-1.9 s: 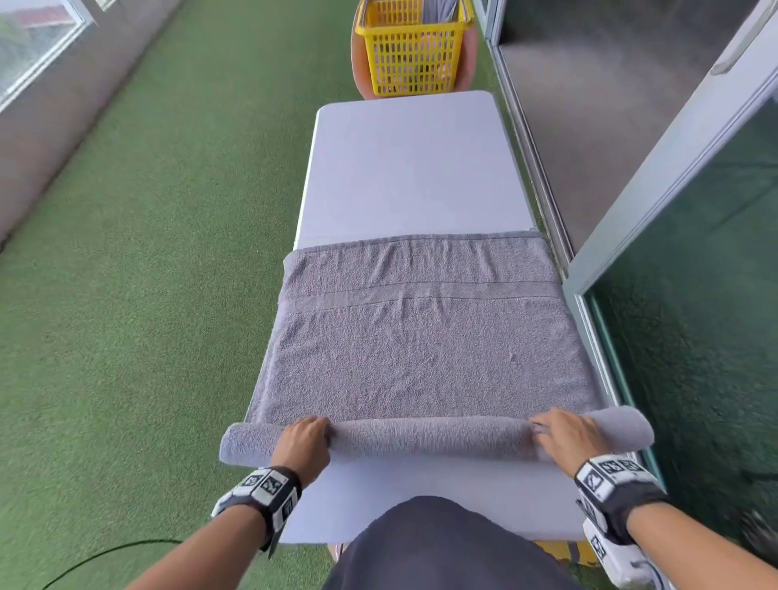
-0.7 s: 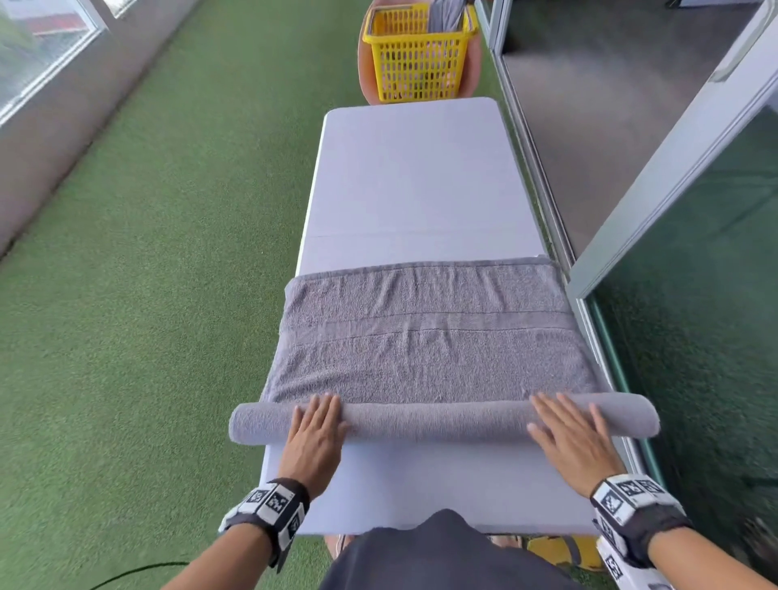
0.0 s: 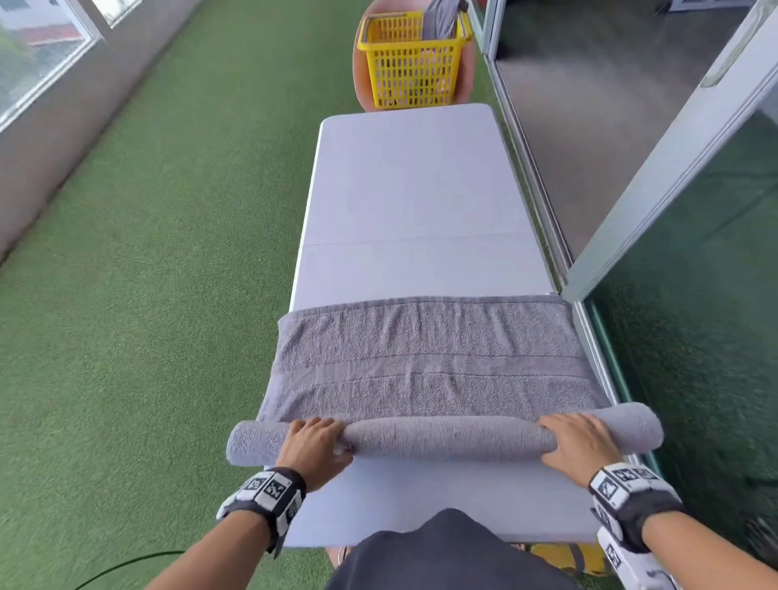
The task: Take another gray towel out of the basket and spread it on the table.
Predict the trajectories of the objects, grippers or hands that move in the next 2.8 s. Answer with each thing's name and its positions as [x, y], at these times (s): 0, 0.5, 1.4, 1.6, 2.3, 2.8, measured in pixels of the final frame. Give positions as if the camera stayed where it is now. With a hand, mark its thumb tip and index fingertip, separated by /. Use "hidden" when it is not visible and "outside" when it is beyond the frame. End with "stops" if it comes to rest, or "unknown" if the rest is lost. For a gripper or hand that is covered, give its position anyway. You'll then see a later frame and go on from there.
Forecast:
gray towel: [438, 387] [437, 392] [443, 407] [440, 379] [424, 345] [434, 396]
left hand: [348, 448]/[351, 419] [352, 430]/[344, 417] [344, 438]/[341, 425] [332, 389]/[324, 362] [358, 410]/[346, 412] [429, 430]/[414, 438]
right hand: [539, 448]/[531, 418] [540, 431]/[534, 414] [540, 428]/[527, 402] [532, 357]/[531, 332] [508, 402]/[529, 390] [459, 429]/[480, 414]

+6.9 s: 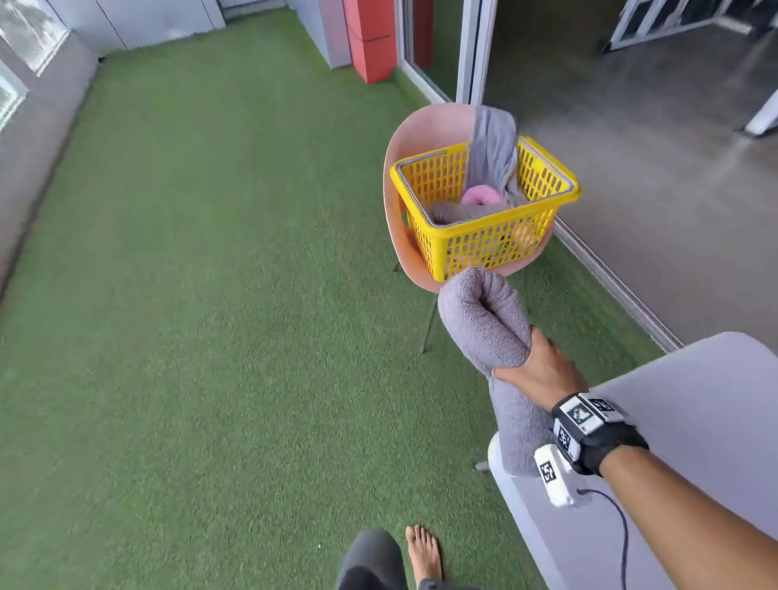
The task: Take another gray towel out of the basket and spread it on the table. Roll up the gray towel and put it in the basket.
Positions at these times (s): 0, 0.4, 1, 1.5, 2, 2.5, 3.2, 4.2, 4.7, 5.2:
gray towel: [501, 353] [494, 203] [509, 122] [469, 146] [529, 161] stops
gray towel: [494, 152] [494, 152] [494, 152] [494, 152] [494, 152] [494, 152] [498, 160] [629, 25] outside outside
right hand: [493, 369]/[525, 341] [492, 234]/[520, 222] [504, 154]/[525, 144] [470, 174]/[481, 168] unknown

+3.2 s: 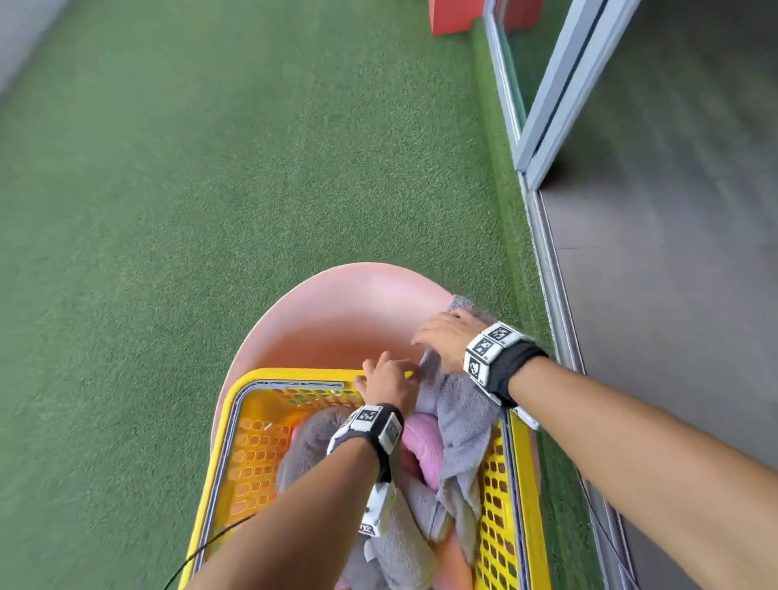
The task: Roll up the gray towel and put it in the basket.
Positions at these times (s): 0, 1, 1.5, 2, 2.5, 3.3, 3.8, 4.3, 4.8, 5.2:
gray towel: [462, 408] outside hidden hidden hidden outside outside outside outside outside

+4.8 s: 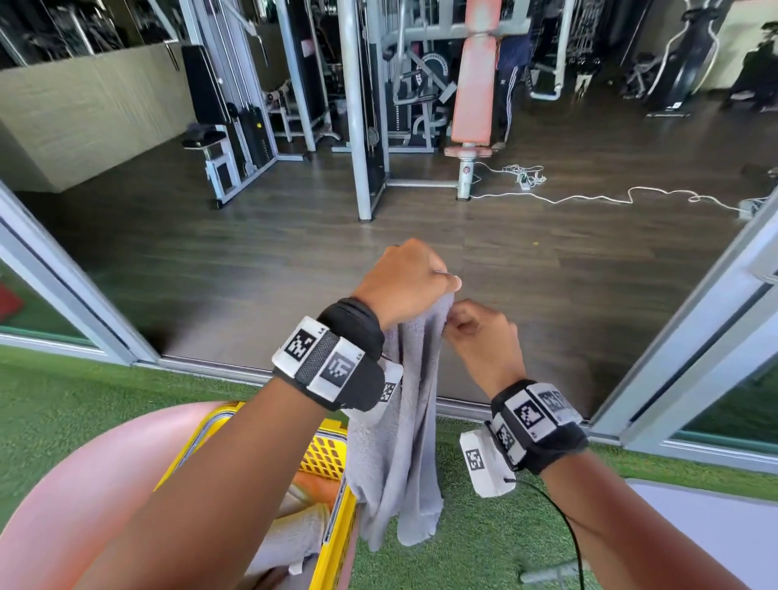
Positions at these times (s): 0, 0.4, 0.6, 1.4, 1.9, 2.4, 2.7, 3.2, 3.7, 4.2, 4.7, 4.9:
gray towel: [401, 426] [416, 415] [441, 408] [445, 386] [424, 373] [431, 366] [419, 343] [428, 369] [441, 350] [435, 363] [425, 341] [431, 356]
left hand: [459, 278]/[419, 285] [425, 290]/[434, 293] [444, 268]/[447, 287] [465, 279]/[477, 292] [416, 217]/[423, 239] [426, 218]/[440, 236] [406, 185]/[415, 201] [450, 227]/[472, 244] [413, 189]/[418, 218] [444, 220]/[460, 235] [411, 191]/[427, 213] [456, 233]/[467, 247]
right hand: [444, 328]/[440, 328] [455, 285]/[446, 290] [451, 268]/[441, 267] [459, 233]/[485, 271] [438, 261]/[447, 294] [458, 238]/[474, 270] [445, 243]/[445, 272] [453, 192]/[454, 233] [449, 244]/[468, 273] [454, 217]/[459, 240] [453, 232]/[470, 252] [469, 201]/[473, 182]

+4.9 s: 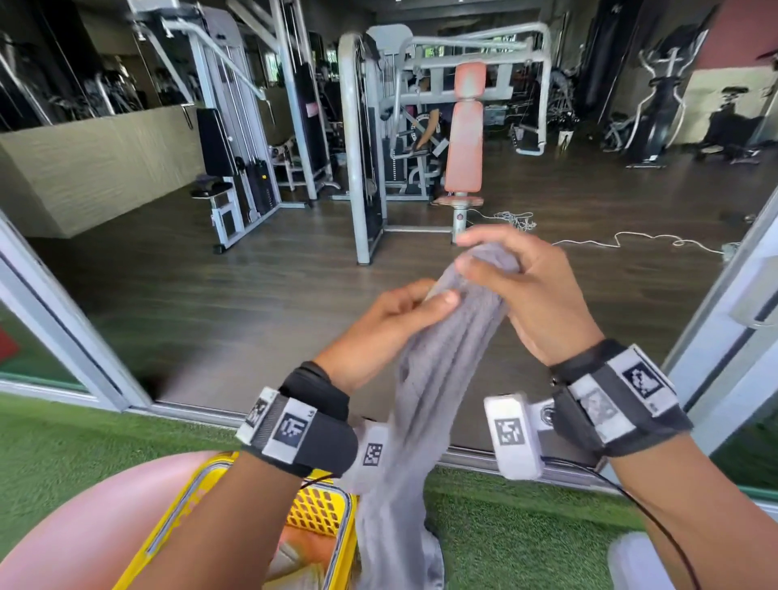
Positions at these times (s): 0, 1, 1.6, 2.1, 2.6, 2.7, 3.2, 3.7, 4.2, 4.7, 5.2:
gray towel: [425, 408] [410, 404] [478, 445] outside outside outside outside outside outside outside outside
left hand: [446, 293]/[457, 303] [386, 228]/[394, 259] [486, 359]/[482, 384] [530, 560]/[513, 567] outside outside outside outside outside outside unknown
right hand: [456, 266]/[459, 249] [437, 292]/[426, 289] [476, 330]/[468, 330] [529, 524]/[522, 531] outside outside outside outside outside outside outside

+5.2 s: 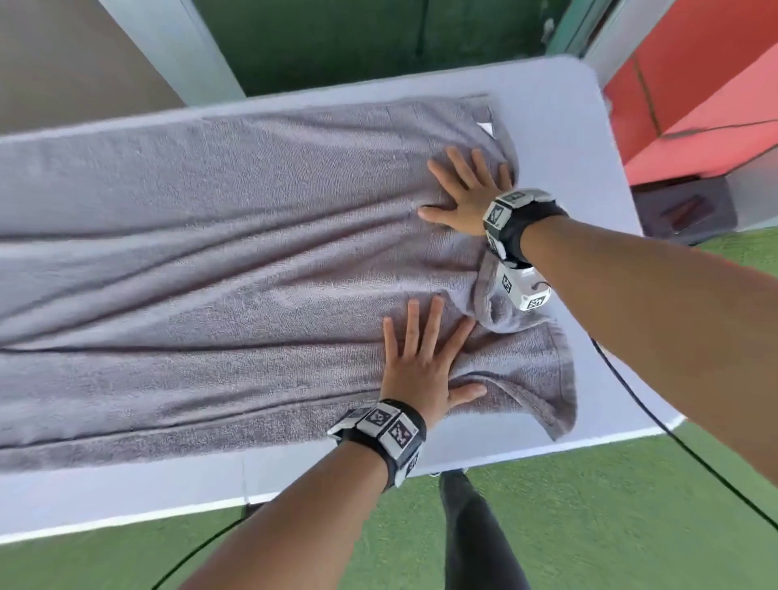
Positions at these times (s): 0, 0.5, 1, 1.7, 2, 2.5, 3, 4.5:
gray towel: [267, 280] [303, 270] [217, 302] [206, 347] [210, 352] [193, 337] [104, 324] [95, 321]
left hand: [487, 383]/[465, 318] [503, 339]/[487, 296] [297, 414]/[298, 392] [300, 466]/[315, 464] [312, 517]/[324, 495] [18, 529]/[34, 493] outside unknown
right hand: [420, 213]/[429, 165] [524, 212]/[517, 198] [542, 378]/[518, 354] [597, 451]/[577, 440] [578, 521]/[554, 487] [160, 530]/[155, 512] [120, 490]/[113, 484] unknown

